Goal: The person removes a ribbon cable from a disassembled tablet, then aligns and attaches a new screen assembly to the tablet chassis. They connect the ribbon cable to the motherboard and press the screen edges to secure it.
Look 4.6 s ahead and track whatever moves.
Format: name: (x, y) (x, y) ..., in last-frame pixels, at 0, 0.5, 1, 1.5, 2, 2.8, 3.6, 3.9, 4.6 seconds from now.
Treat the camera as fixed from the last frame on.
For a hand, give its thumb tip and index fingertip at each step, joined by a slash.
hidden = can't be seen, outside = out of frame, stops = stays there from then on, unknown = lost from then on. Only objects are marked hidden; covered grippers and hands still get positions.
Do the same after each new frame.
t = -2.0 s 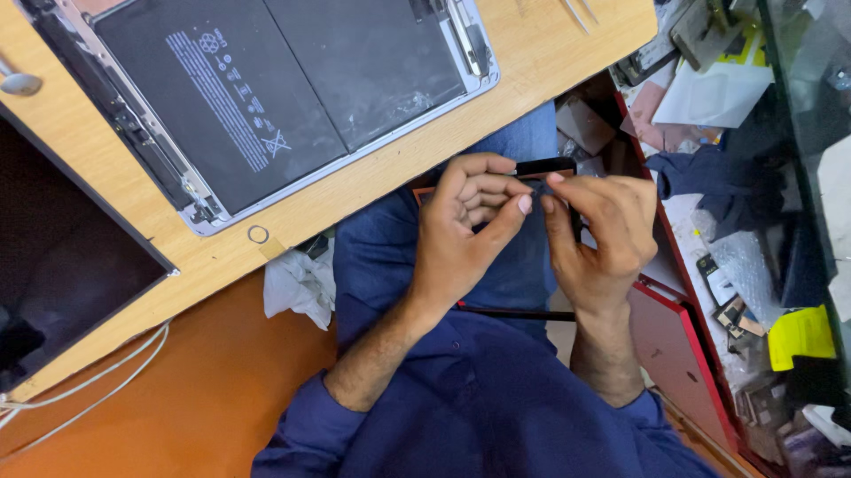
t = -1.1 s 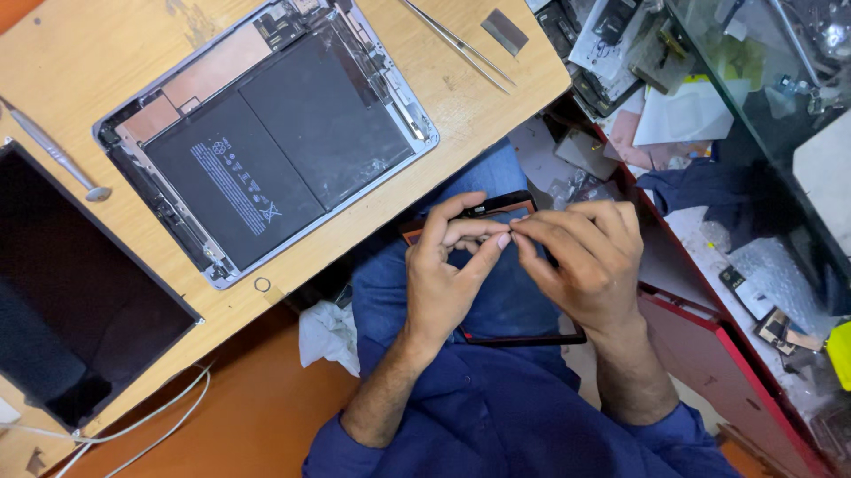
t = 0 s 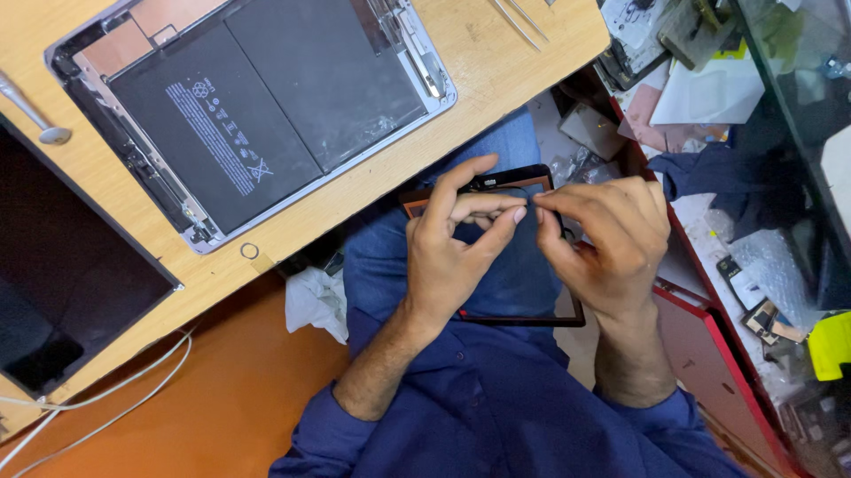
black-framed glass touchscreen panel with ribbon cable: (505, 258) (507, 249) (502, 254) (500, 253) (500, 252) (498, 253) (490, 251) stops
small gray razor blade: hidden hidden hidden hidden hidden hidden (577, 61) (539, 199) (513, 206)
left hand: (519, 212)/(490, 156) (519, 212)/(494, 160) (514, 213)/(490, 158) (513, 211)/(485, 155) (514, 213)/(488, 158) (504, 213)/(476, 155) (499, 206)/(484, 165) (497, 205)/(482, 165) (495, 204)/(473, 181)
right hand: (540, 209)/(542, 199) (531, 209)/(540, 203) (531, 208)/(543, 205) (526, 211)/(534, 201) (517, 201)/(536, 202) (521, 209)/(526, 200) (594, 81)/(605, 70) (545, 207)/(567, 190) (513, 200)/(522, 210)

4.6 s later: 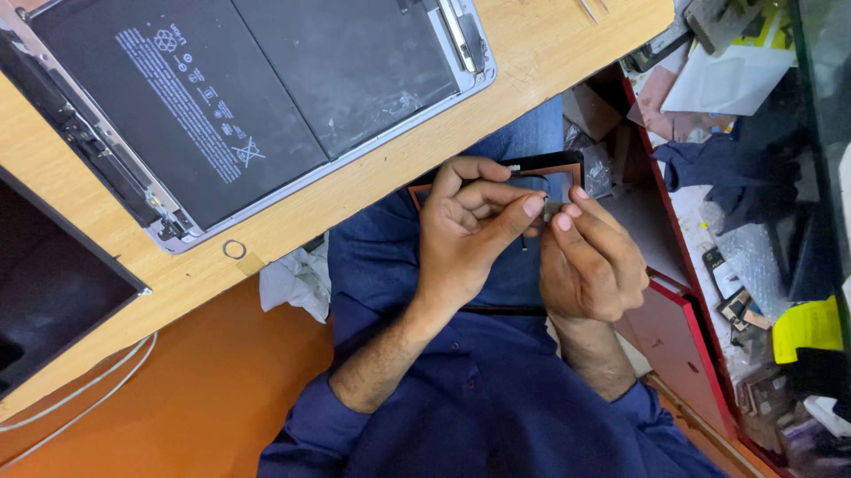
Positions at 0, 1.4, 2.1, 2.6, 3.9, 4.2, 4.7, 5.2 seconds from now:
black-framed glass touchscreen panel with ribbon cable: (512, 248) (511, 245) (512, 248) (514, 240) (511, 237) (516, 237) (522, 237) (523, 233)
small gray razor blade: (553, 210) (552, 204) (551, 195) (586, 164) (727, 178) (695, 170) (628, 155) (622, 157)
left hand: (528, 203)/(502, 173) (527, 202)/(498, 176) (529, 205)/(504, 172) (478, 204)/(462, 181) (441, 203)/(437, 189) (445, 201)/(441, 187) stops
right hand: (549, 201)/(563, 215) (548, 198)/(559, 209) (558, 189)/(570, 196) (590, 165)/(611, 174) (726, 182)/(753, 172) (716, 177)/(718, 182) (623, 160)/(642, 147) (621, 161)/(640, 151)

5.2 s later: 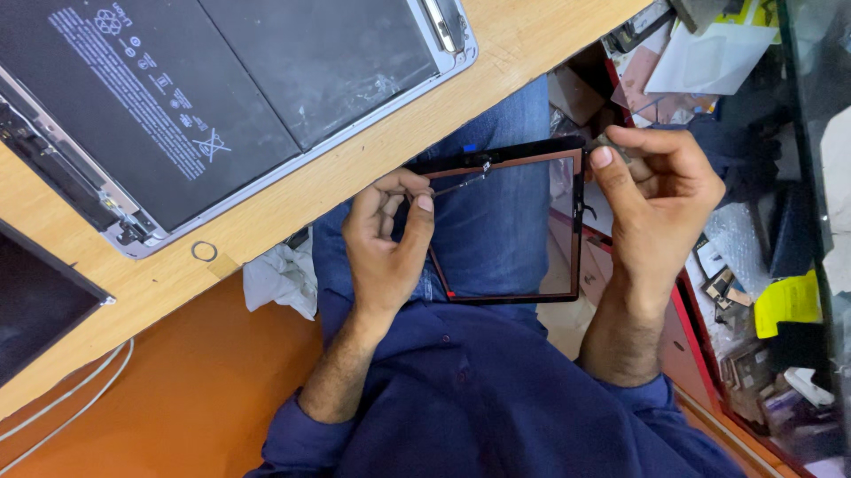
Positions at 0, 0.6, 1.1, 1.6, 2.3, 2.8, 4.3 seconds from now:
small gray razor blade: (600, 145) (599, 145) (599, 145) (598, 145) (597, 145) (586, 143) (581, 139)
left hand: (423, 196)/(418, 185) (425, 197)/(420, 185) (424, 195)/(420, 186) (425, 195)/(421, 185) (444, 200)/(434, 188) (528, 197)/(550, 167) (535, 200)/(544, 159)
right hand: (599, 149)/(618, 138) (598, 149)/(616, 142) (601, 149)/(617, 142) (603, 149)/(617, 142) (600, 150)/(614, 140) (589, 148)/(606, 137) (583, 141)/(599, 136)

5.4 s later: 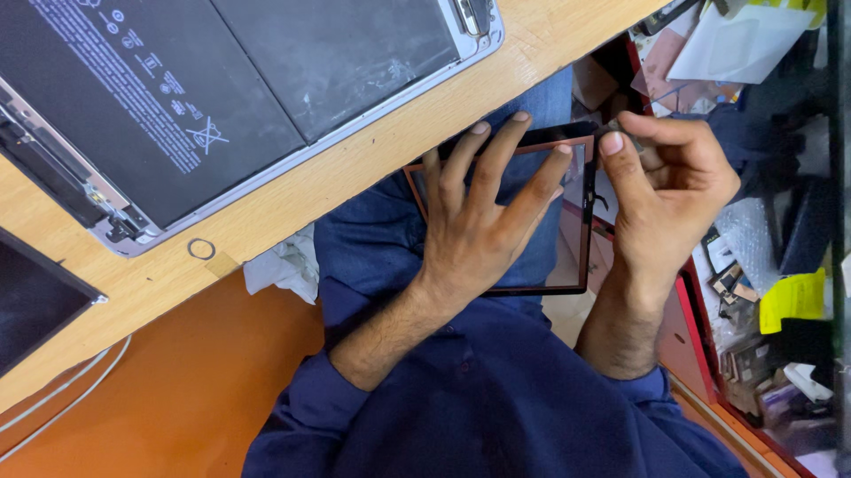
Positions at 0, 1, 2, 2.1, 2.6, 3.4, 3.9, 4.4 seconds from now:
black-framed glass touchscreen panel with ribbon cable: (507, 215) (506, 214) (506, 213) (505, 215) (525, 274) (252, 309) (263, 237) (244, 210)
small gray razor blade: (608, 129) (606, 128) (619, 129) (644, 128) (620, 94) outside outside outside
left hand: (553, 193)/(565, 155) (552, 191)/(567, 149) (557, 190)/(567, 146) (558, 190)/(566, 148) (605, 258)/(636, 183) (241, 75)/(307, 81) (251, 58)/(306, 51) (245, 21)/(300, 22)
right hand: (611, 133)/(628, 127) (610, 131)/(624, 127) (622, 134)/(638, 127) (641, 141)/(651, 133) (543, 277)/(564, 251) (518, 3)/outside outside outside

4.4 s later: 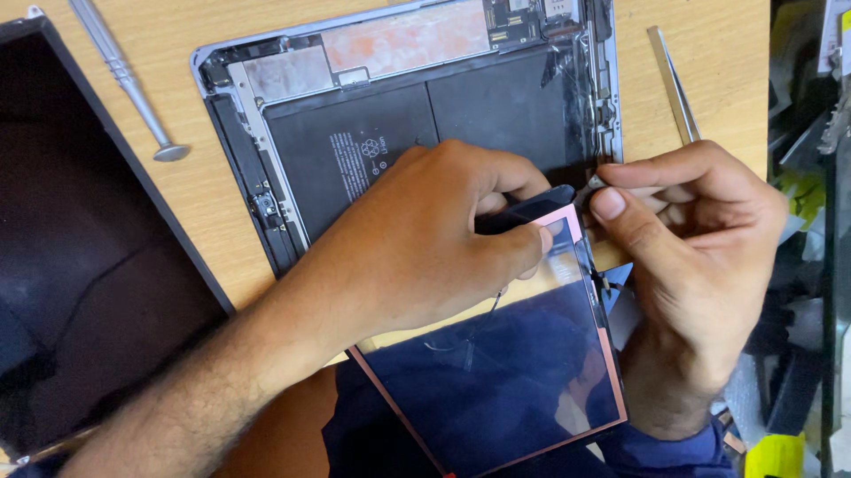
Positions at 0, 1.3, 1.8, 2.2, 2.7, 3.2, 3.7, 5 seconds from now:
black-framed glass touchscreen panel with ribbon cable: (489, 343) (517, 358) (517, 357) (517, 358) (514, 356) (513, 355) (508, 353) (493, 344)
left hand: (539, 240)/(547, 227) (563, 248)/(561, 234) (562, 248)/(564, 228) (562, 245)/(560, 232) (558, 246)/(560, 232) (554, 245)/(556, 231) (552, 245)/(555, 231) (542, 247)/(559, 235)
right hand: (607, 193)/(621, 172) (605, 202)/(620, 174) (604, 204)/(619, 176) (604, 204)/(617, 177) (601, 204)/(618, 174) (600, 209)/(620, 173) (605, 207)/(622, 188) (601, 200)/(601, 172)

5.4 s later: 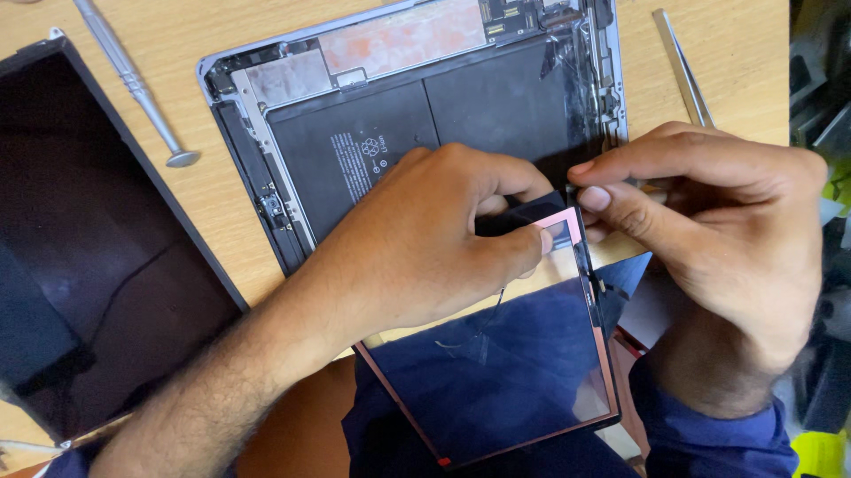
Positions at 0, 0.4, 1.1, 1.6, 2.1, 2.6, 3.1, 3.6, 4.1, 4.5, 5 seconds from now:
small gray razor blade: (572, 190) (572, 196) (570, 194) (568, 195) (567, 198) (566, 200) (566, 200) (566, 202) (568, 203) (566, 197) (714, 213)
left hand: (536, 241)/(552, 229) (533, 243)/(550, 234) (539, 245)/(550, 229) (543, 242)/(559, 226) (532, 245)/(546, 233) (536, 245)/(549, 233) (529, 244)/(543, 232) (536, 243)/(552, 228) (524, 248)/(540, 232) (530, 245)/(543, 230) (564, 261)/(568, 241)
right hand: (595, 191)/(593, 163) (597, 195)/(594, 170) (598, 195)/(588, 162) (596, 196)/(585, 166) (590, 205)/(581, 172) (589, 200)/(580, 169) (589, 207)/(580, 173) (587, 204)/(579, 174) (590, 203)/(581, 177) (588, 204)/(583, 171) (736, 219)/(720, 217)

